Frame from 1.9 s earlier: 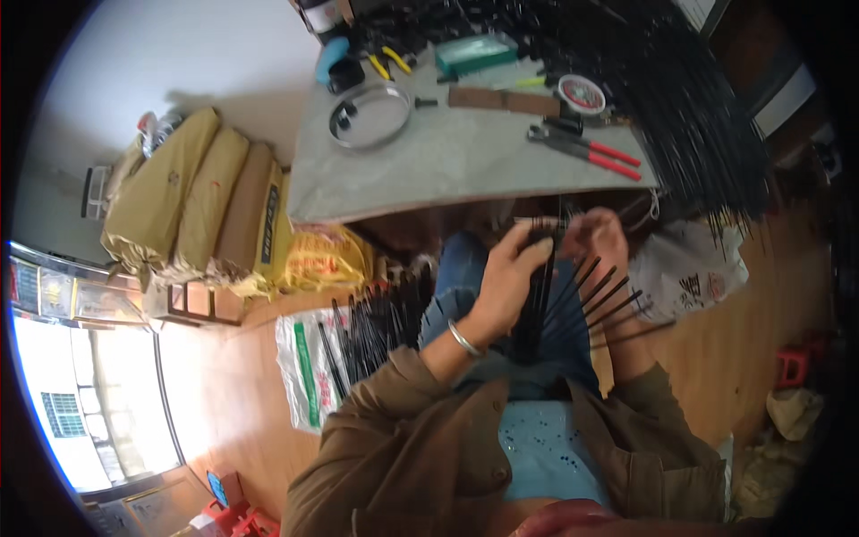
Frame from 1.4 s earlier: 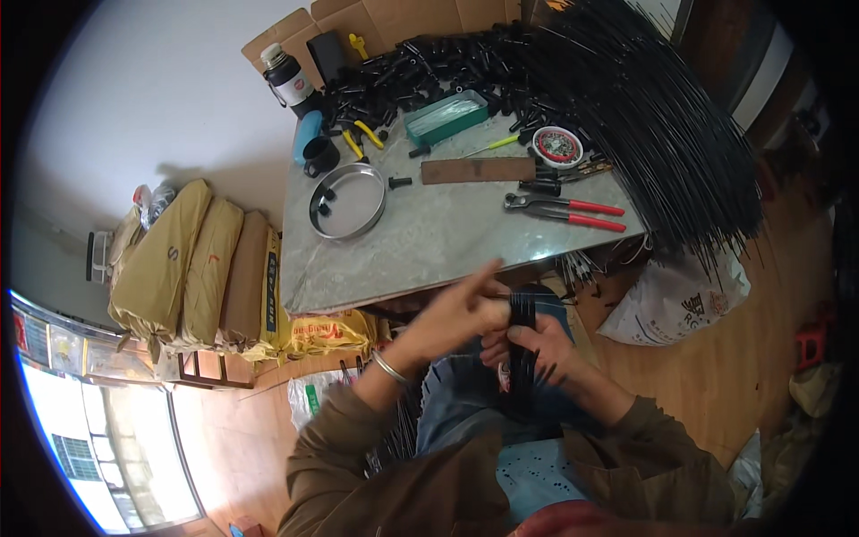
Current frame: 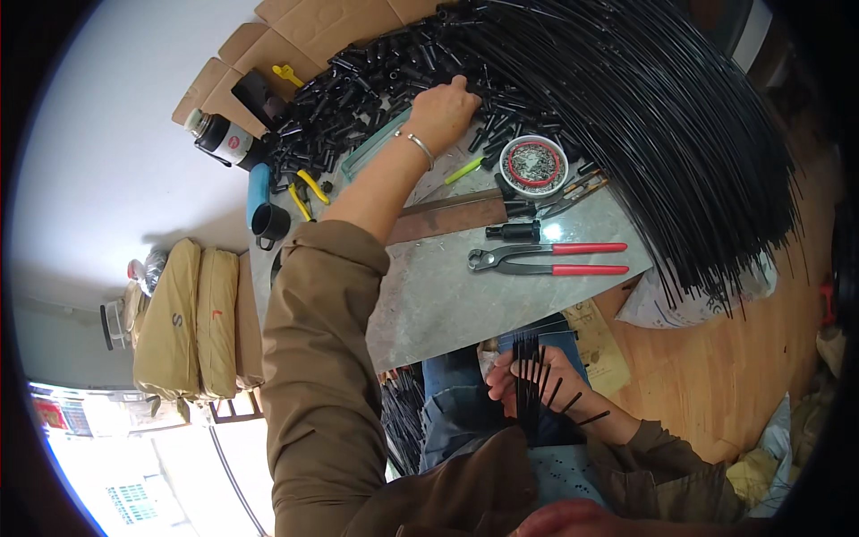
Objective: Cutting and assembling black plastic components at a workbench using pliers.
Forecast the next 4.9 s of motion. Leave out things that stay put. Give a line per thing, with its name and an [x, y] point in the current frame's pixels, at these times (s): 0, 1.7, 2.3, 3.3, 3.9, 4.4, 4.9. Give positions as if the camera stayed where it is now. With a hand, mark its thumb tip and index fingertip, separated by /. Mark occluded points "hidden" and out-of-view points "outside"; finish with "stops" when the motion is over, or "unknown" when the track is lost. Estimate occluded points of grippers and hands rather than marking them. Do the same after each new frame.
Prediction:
bundle of black umbrella ribs: [528, 389] [493, 447] [493, 446] [492, 453] [485, 443] [492, 447] [489, 450]
black plastic umbrella runner: hidden [421, 376] [425, 372] [413, 402] [411, 402] [411, 410] [415, 418]
left hand: [460, 120]/[468, 106] [443, 374]/[454, 359] [448, 371]/[458, 358] [448, 397]/[444, 389] [454, 403]/[447, 382] [446, 410]/[446, 387] [442, 419]/[445, 396]
right hand: [513, 365]/[497, 365] [477, 412]/[468, 405] [475, 412]/[466, 401] [468, 421]/[465, 401] [468, 416]/[464, 398] [466, 420]/[461, 412] [465, 421]/[465, 420]

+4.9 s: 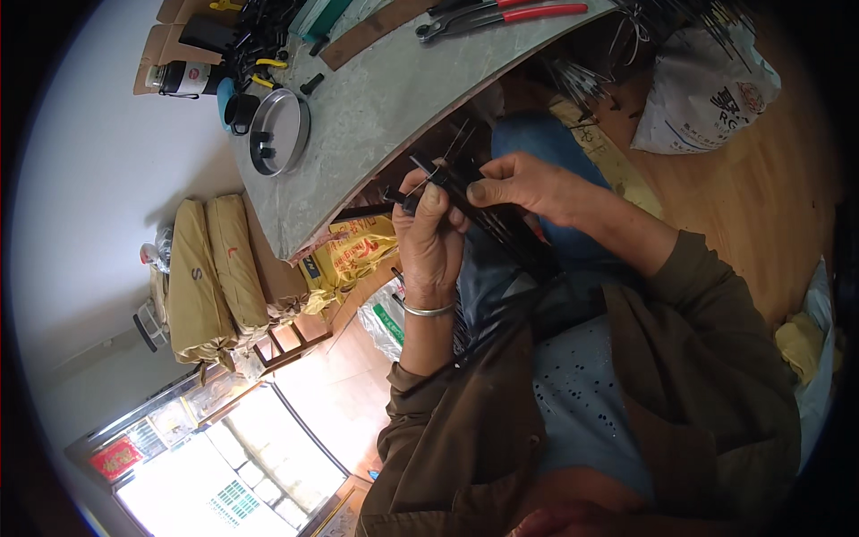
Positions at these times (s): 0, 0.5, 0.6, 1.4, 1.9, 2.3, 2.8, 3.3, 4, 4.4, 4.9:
black plastic umbrella runner: [403, 199] [414, 200] [405, 198] [406, 127] [407, 127] [403, 129] [398, 132] [413, 127] [415, 149] stops
left hand: [432, 188]/[432, 167] [447, 178]/[449, 170] [420, 173]/[432, 168] [413, 123]/[431, 104] [424, 121]/[427, 105] [419, 120]/[425, 110] [407, 122]/[429, 117] [425, 146]/[429, 136] [458, 196]/[432, 160] [451, 192]/[436, 153] [449, 200]/[438, 158]
right hand: [466, 196]/[470, 204] [462, 189]/[450, 158] [457, 189]/[447, 154] [461, 188]/[460, 178] [460, 186]/[458, 174] [459, 186]/[456, 174] [457, 186]/[456, 176] [460, 177]/[455, 169] [467, 200]/[480, 199] [468, 207]/[485, 202] [472, 208]/[496, 204]

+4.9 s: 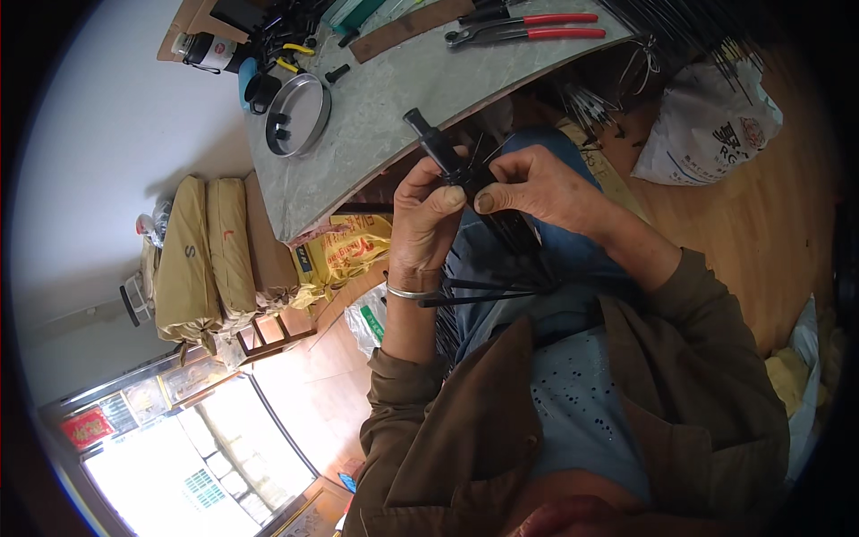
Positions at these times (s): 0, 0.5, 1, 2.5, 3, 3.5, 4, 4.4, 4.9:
bundle of black umbrella ribs: [510, 234] [514, 231] [504, 229] [489, 230] [490, 231] [491, 226] [490, 231] [492, 225] [493, 219]
black plastic umbrella runner: [435, 142] [441, 143] [441, 108] [416, 131] [414, 136] [418, 126] [427, 126] [427, 122] [438, 115]
left hand: [460, 195]/[453, 155] [474, 198]/[460, 155] [494, 201]/[474, 160] [434, 174]/[419, 155] [444, 170]/[429, 150] [444, 166]/[429, 147] [431, 168]/[426, 150] [437, 178]/[427, 150] [451, 172]/[435, 141]
right hand: [479, 206]/[501, 206] [481, 190]/[451, 177] [470, 163]/[455, 151] [458, 186]/[468, 191] [456, 183]/[482, 192] [461, 184]/[468, 185] [461, 186]/[462, 185] [464, 179]/[465, 182] [470, 175]/[470, 172]

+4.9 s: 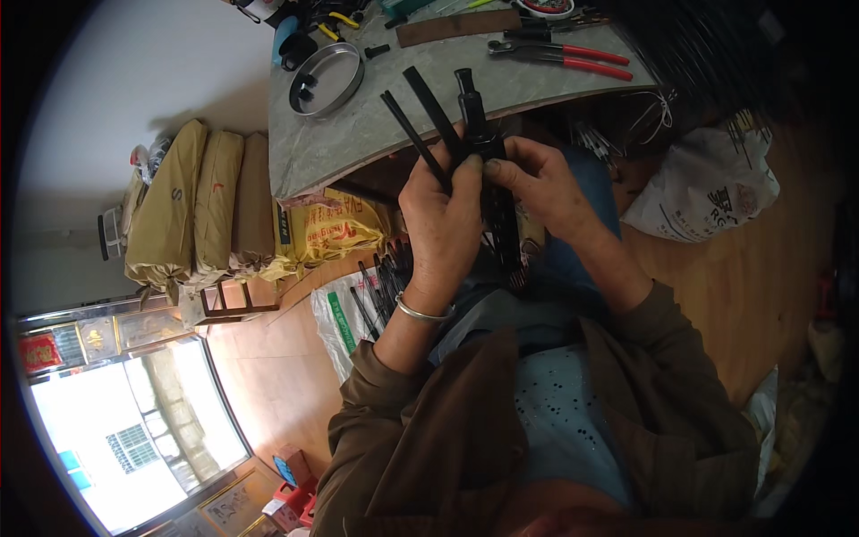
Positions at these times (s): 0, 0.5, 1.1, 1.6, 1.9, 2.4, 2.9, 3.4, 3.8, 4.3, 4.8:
bundle of black umbrella ribs: [498, 215] [510, 209] [522, 205] [517, 210] [518, 210] [508, 209] [502, 211] [499, 218] [510, 220] stops
black plastic umbrella runner: [471, 107] [493, 107] [517, 100] [508, 106] [505, 113] [476, 108] [469, 109] [472, 113] [479, 119] stops
left hand: [471, 160]/[462, 131] [442, 137]/[480, 129] [510, 144]/[517, 122] [505, 149]/[512, 127] [502, 151]/[501, 132] [478, 152]/[473, 135] [471, 153]/[466, 136] [473, 160]/[463, 139] [489, 165]/[476, 141] [496, 166]/[486, 139] [487, 170]/[485, 145]
right hand: [486, 169]/[485, 168] [509, 161]/[508, 167] [535, 157]/[519, 160] [523, 165]/[512, 158] [524, 169]/[532, 152] [510, 170]/[514, 154] [500, 172]/[517, 143] [501, 179]/[520, 151] [500, 178]/[507, 159] [508, 178]/[510, 155] [495, 181]/[499, 175]

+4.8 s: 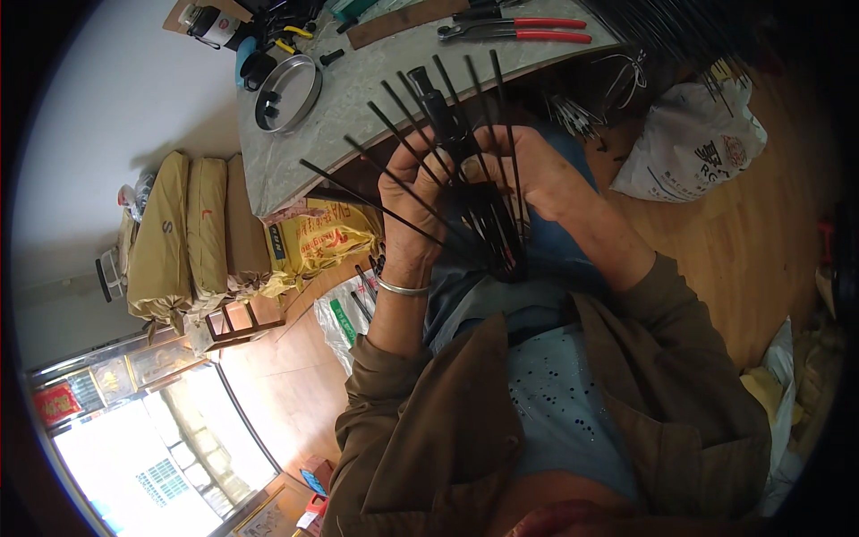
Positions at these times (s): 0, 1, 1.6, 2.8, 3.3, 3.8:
black plastic umbrella runner: [436, 106] [441, 96] [464, 89] [422, 99] stops
left hand: [444, 157]/[440, 132] [445, 144]/[424, 121] [368, 168]/[439, 126] [433, 146]/[423, 129] stops

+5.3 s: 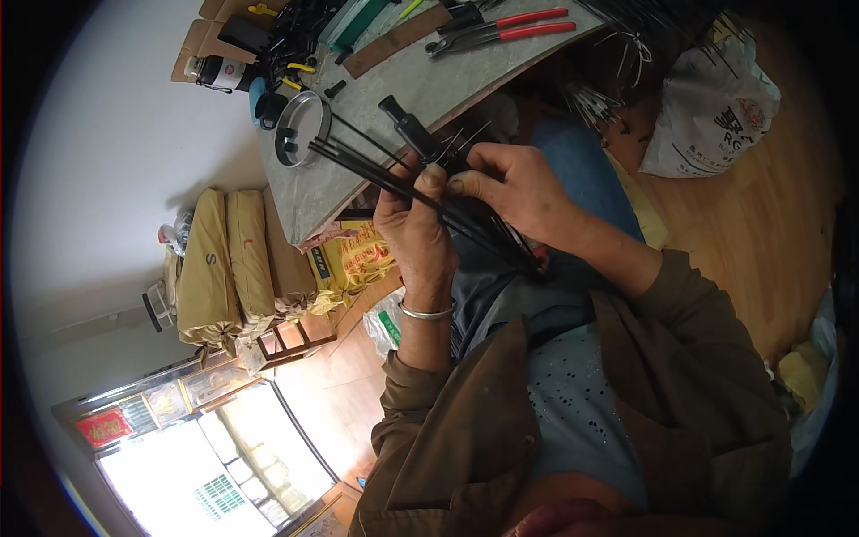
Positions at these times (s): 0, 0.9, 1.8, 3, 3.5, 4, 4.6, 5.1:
right hand: [455, 190]/[474, 193] [464, 184]/[471, 185] [446, 192]/[479, 197] [453, 200]/[464, 206] [453, 189]/[465, 199] [453, 194]/[456, 196] [451, 195]/[463, 198] [451, 187]/[470, 191]

